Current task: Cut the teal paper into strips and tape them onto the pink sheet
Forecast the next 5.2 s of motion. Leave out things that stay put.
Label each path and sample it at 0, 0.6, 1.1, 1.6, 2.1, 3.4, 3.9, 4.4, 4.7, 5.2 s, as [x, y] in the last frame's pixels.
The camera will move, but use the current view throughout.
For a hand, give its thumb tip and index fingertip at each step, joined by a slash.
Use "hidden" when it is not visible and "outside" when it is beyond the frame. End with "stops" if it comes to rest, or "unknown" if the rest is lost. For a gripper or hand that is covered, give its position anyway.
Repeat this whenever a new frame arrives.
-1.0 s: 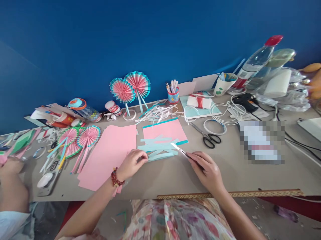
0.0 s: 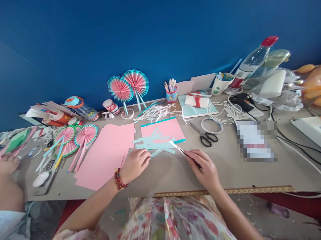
white craft knife: [183, 151] [181, 153] [178, 161] [181, 171] [181, 173] [176, 172] [177, 174] [174, 174] stops
light teal paper strip: [155, 153] [154, 154] [148, 166] stops
left hand: [149, 157]/[151, 160] [146, 165]/[146, 169] [153, 169]/[156, 165] [153, 167]/[156, 167] [153, 167]/[156, 167] [164, 198]/[164, 167] [164, 199]/[164, 167] [161, 197]/[161, 165] stops
right hand: [190, 158]/[184, 153] [189, 159]/[183, 154] [188, 165]/[180, 160] [190, 175]/[182, 171] [190, 177]/[183, 172] [186, 176]/[179, 174] [185, 178]/[177, 175] [182, 177]/[175, 176] stops

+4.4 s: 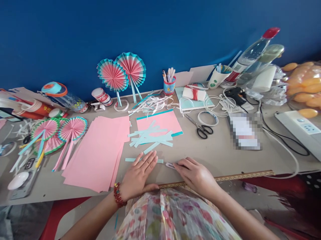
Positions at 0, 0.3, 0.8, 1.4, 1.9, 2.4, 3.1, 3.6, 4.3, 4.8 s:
white craft knife: [173, 166] [171, 166] [171, 166] [170, 168] [169, 166] [168, 168] [168, 164] [166, 165] [164, 166] [162, 166]
left hand: [160, 189]/[160, 158] [160, 190]/[159, 159] [160, 191]/[159, 159] [160, 192]/[159, 159] [158, 189]/[156, 159] [158, 190]/[156, 159] [157, 191]/[154, 160] [159, 188]/[153, 159] [159, 190]/[153, 158] [158, 190]/[151, 157]
right hand: [181, 169]/[174, 168] [180, 169]/[172, 168] [179, 169]/[172, 168] [178, 171]/[171, 168] [177, 169]/[171, 166] [177, 170]/[169, 168] [175, 166]/[168, 164] [175, 168]/[167, 165] [172, 169]/[165, 166] [169, 169]/[163, 167]

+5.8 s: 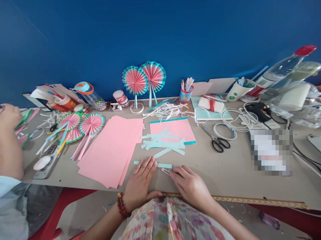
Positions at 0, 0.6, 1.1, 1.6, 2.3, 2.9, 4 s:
white craft knife: [168, 172] [168, 168] [168, 169] [167, 171] [165, 172] [163, 171] [159, 173]
light teal paper strip: [153, 165] [158, 163] [160, 162] [159, 163] [158, 163] [158, 164] hidden
left hand: [162, 196]/[157, 162] [162, 190]/[157, 160] [162, 193]/[157, 162] [162, 194]/[157, 162] [158, 194]/[154, 163] [155, 193]/[150, 164] unknown
right hand: [175, 177]/[169, 173] [177, 170]/[172, 169] [176, 171]/[171, 170] [175, 173]/[169, 172] [171, 174]/[165, 172] [169, 173]/[163, 172] [165, 175]/[160, 173]

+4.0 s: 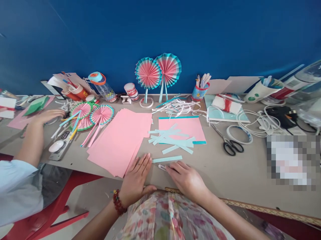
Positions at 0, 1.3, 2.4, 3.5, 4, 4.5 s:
white craft knife: [165, 169] [171, 165] [172, 166] [168, 165] stops
right hand: [172, 171]/[166, 168] [179, 169]/[173, 167] [180, 170]/[173, 167] [176, 169]/[171, 166] [175, 167]/[170, 166] [174, 167]/[169, 165]

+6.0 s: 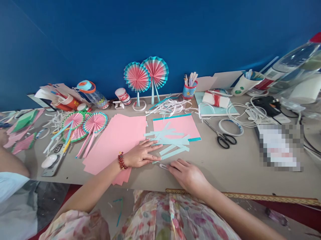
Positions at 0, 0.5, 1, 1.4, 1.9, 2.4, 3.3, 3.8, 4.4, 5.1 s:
white craft knife: [166, 167] [164, 173] [210, 144] [222, 148] stops
pile of light teal paper strips: [168, 138] [168, 138] [168, 138] [168, 138] [171, 142] [180, 155] [177, 162] [177, 159] [168, 132] [171, 104]
left hand: [153, 160]/[162, 160] [153, 160]/[161, 160] [152, 157]/[156, 158] [156, 161]/[154, 159] [166, 150]/[162, 133] [168, 163]/[175, 155] [169, 179]/[176, 155] [161, 167]/[165, 162] [168, 138]/[167, 132] [163, 105]/[169, 99]
right hand: [174, 171]/[168, 168] [172, 175]/[167, 175] [219, 155]/[210, 147] [210, 157]/[203, 148] [190, 141]/[185, 132] [194, 136]/[188, 132] [195, 137]/[189, 132] [195, 137]/[189, 133] [195, 137]/[189, 133] [197, 136]/[190, 134]

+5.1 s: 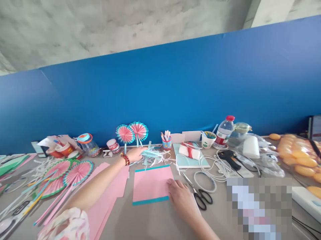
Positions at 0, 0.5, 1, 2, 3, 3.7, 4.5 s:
pink sheet with teal borders: [153, 185] [153, 185] [153, 185] [153, 211] stops
light teal paper strip: hidden hidden hidden hidden [157, 142] [145, 195] [147, 190]
left hand: [144, 155]/[150, 150] [144, 157]/[151, 149] [147, 158]/[149, 152] [143, 230]/[148, 201] [141, 229]/[145, 199] [132, 221]/[138, 210] [135, 220]/[138, 197]
right hand: [173, 192]/[167, 189] [172, 194]/[167, 190] [171, 194]/[167, 190] [166, 162]/[164, 156] [165, 137]/[161, 139] [160, 192]/[158, 195] [163, 191]/[159, 192]

